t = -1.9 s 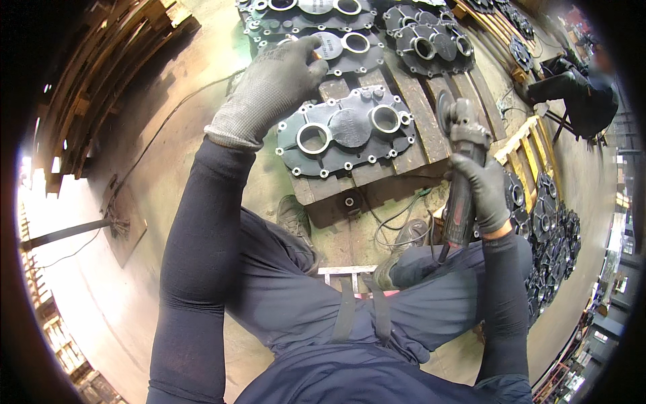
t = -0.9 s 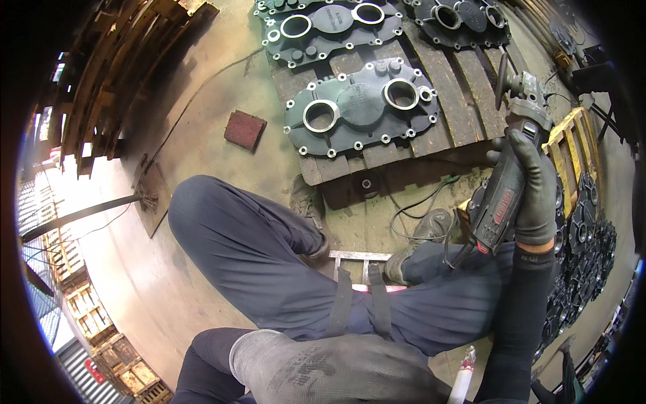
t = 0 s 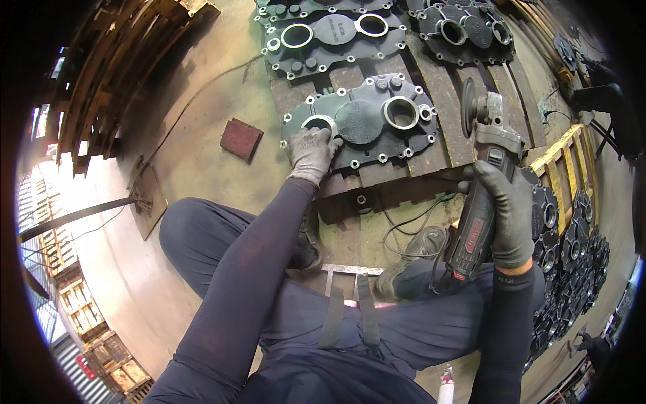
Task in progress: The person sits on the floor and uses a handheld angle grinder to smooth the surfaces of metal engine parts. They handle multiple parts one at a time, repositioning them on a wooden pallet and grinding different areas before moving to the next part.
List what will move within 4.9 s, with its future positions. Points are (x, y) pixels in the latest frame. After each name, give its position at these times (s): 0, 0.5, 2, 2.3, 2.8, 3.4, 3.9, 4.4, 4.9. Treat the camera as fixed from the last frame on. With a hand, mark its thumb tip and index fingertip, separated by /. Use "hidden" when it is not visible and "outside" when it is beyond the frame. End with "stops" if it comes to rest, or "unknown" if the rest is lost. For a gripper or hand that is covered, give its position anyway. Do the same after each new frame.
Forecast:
angle grinder: (486, 190) (479, 189) (495, 194) (492, 191) (492, 188) (492, 188) (491, 189) (489, 195) (500, 197)
dark metal gearbox cover: (359, 122) (358, 123) (358, 122) (357, 122) (355, 124) (354, 134) (341, 150) (338, 152) (357, 146)
left hand: (339, 142)/(326, 139) (330, 143)/(327, 142) (374, 153)/(374, 134) (359, 133)/(355, 112) (415, 130)/(405, 120) (396, 156)/(397, 153) (354, 159)/(346, 150) (319, 121)/(305, 124) (371, 114)/(364, 110)
right hand: (484, 164)/(480, 158) (476, 162)/(475, 159) (497, 166)/(494, 166) (494, 165)/(491, 163) (491, 163)/(489, 161) (492, 163)/(488, 161) (490, 164)/(489, 156) (490, 169)/(486, 169) (499, 179)/(496, 176)

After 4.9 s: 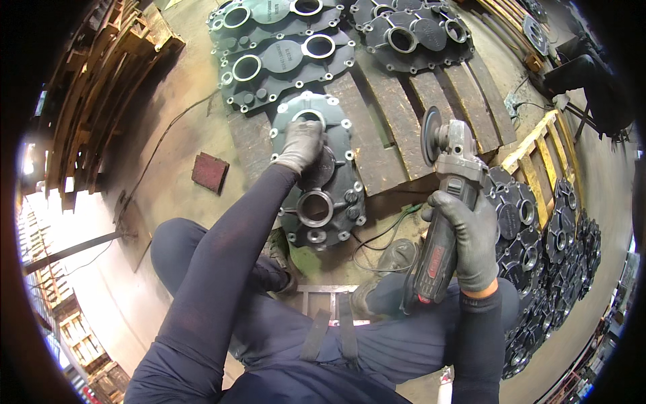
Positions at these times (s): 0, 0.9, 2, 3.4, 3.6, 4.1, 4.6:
angle grinder: (449, 212) (434, 207) (430, 201) (426, 178) (424, 178) (420, 178) (427, 207)
left hand: (325, 136)/(319, 133) (341, 239)/(356, 221) (286, 159)/(285, 145) (274, 146)/(273, 123) (271, 146)/(269, 123) (268, 146)/(267, 123) (286, 148)/(283, 122)
right hand: (443, 195)/(445, 189) (425, 182)/(430, 176) (414, 182)/(422, 181) (416, 190)/(439, 177) (416, 188)/(437, 176) (411, 188)/(433, 175) (418, 220)/(440, 205)

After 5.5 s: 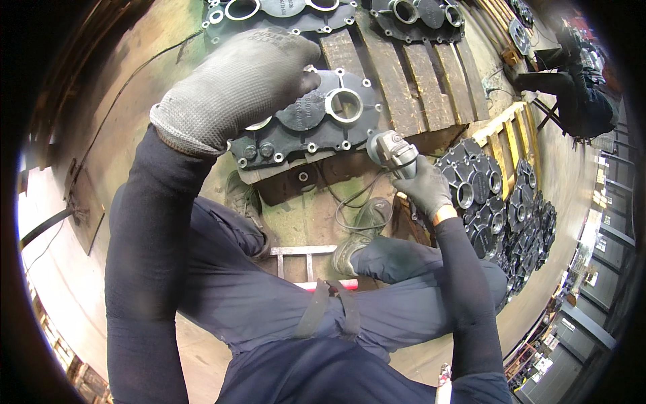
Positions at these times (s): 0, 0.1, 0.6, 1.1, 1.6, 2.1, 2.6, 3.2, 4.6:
angle grinder: (403, 167) (398, 163) (403, 166) (385, 179) (381, 176) (368, 179) (347, 173) (352, 175) (322, 182)
left hand: (316, 77)/(306, 54) (317, 78)/(307, 55) (316, 78)/(310, 52) (320, 71)/(309, 54) (306, 72)/(292, 67) (295, 69)/(293, 66) (281, 74)/(281, 68) (280, 74)/(279, 71) (231, 77)/(240, 73)
right hand: (397, 181)/(415, 163) (394, 178)/(412, 160) (400, 182)/(416, 166) (382, 198)/(399, 177) (379, 193)/(395, 171) (366, 201)/(381, 177) (346, 194)/(362, 171) (352, 197)/(367, 172) (323, 201)/(335, 178)

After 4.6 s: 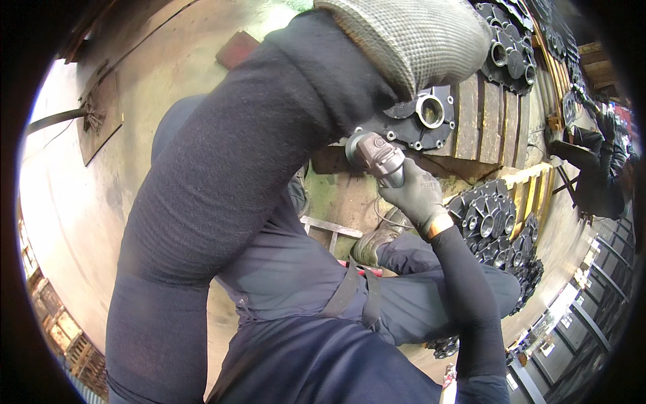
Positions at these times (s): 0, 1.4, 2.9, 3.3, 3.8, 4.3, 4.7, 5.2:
angle grinder: (389, 170) (346, 166) (367, 185) (355, 169) (354, 181) (426, 190) (526, 196) (554, 211)
left hand: (444, 57)/(440, 56) (442, 52)/(467, 24) (421, 50)/(430, 35) (429, 48)/(436, 36) (423, 42)/(430, 33) (428, 52)/(425, 26) (423, 60)/(411, 43) (381, 125)/(379, 113)
right hand: (385, 188)/(401, 171) (333, 179)/(354, 159) (358, 205)/(380, 187) (342, 183)/(364, 166) (337, 190)/(353, 171) (411, 197)/(420, 180) (539, 178)/(526, 170) (579, 209)/(577, 194)

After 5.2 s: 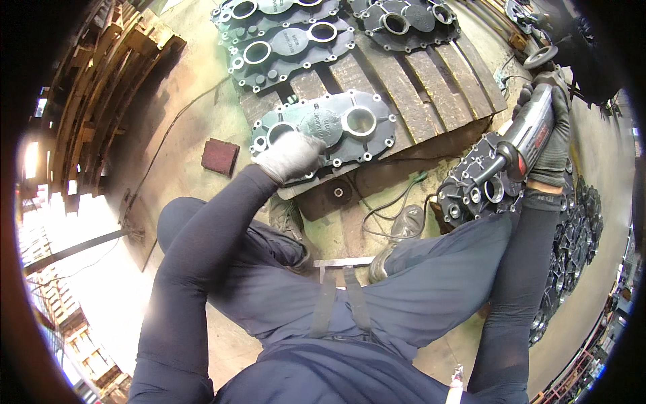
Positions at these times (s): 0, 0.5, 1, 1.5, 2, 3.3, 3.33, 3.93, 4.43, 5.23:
angle grinder: (530, 121) (526, 125) (517, 123) (512, 123) (507, 121) (462, 103) (461, 102) (457, 99) (460, 104) (455, 121)
dark metal gearbox cover: (321, 129) (318, 129) (315, 129) (318, 128) (313, 134) (298, 114) (294, 114) (283, 119) (315, 120) (327, 115)
left hand: (319, 160)/(316, 151) (327, 176)/(329, 159) (311, 177)/(310, 140) (306, 177)/(307, 139) (306, 182)/(315, 161) (253, 141)/(271, 111) (248, 139)/(264, 112) (248, 125)/(241, 127) (282, 94)/(274, 94) (473, 176)/(451, 154)
right hand: (552, 93)/(540, 81) (554, 95)/(536, 85) (544, 89)/(523, 85) (528, 85)/(507, 87) (522, 85)/(503, 85) (462, 72)/(455, 77) (462, 73)/(456, 78) (455, 63)/(449, 79) (461, 79)/(456, 84) (455, 92)/(441, 102)

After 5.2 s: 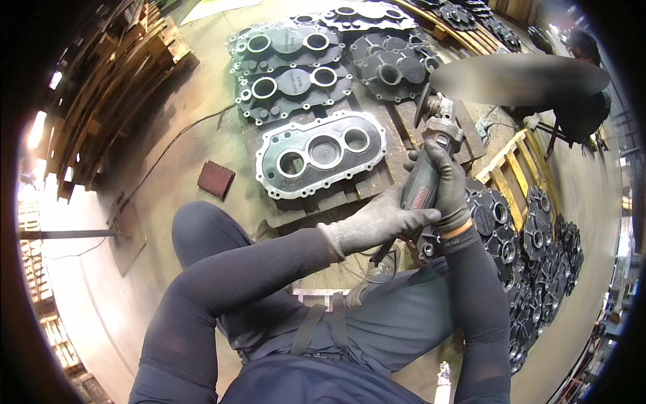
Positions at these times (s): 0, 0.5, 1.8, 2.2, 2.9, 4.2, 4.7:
angle grinder: (429, 167) (399, 161) (386, 162) (383, 158) (362, 158) (350, 165) (328, 166)
left hand: (438, 212)/(425, 195) (412, 201)/(383, 185) (367, 260)/(376, 256) (368, 255)/(375, 250) (365, 256)/(368, 252) (370, 258)/(373, 251) (351, 252)/(360, 248)
right hand: (431, 142)/(419, 150) (395, 131)/(387, 143) (370, 152)/(376, 156) (364, 150)/(377, 150) (346, 153)/(356, 153) (333, 167)/(343, 161) (311, 166)/(322, 161)

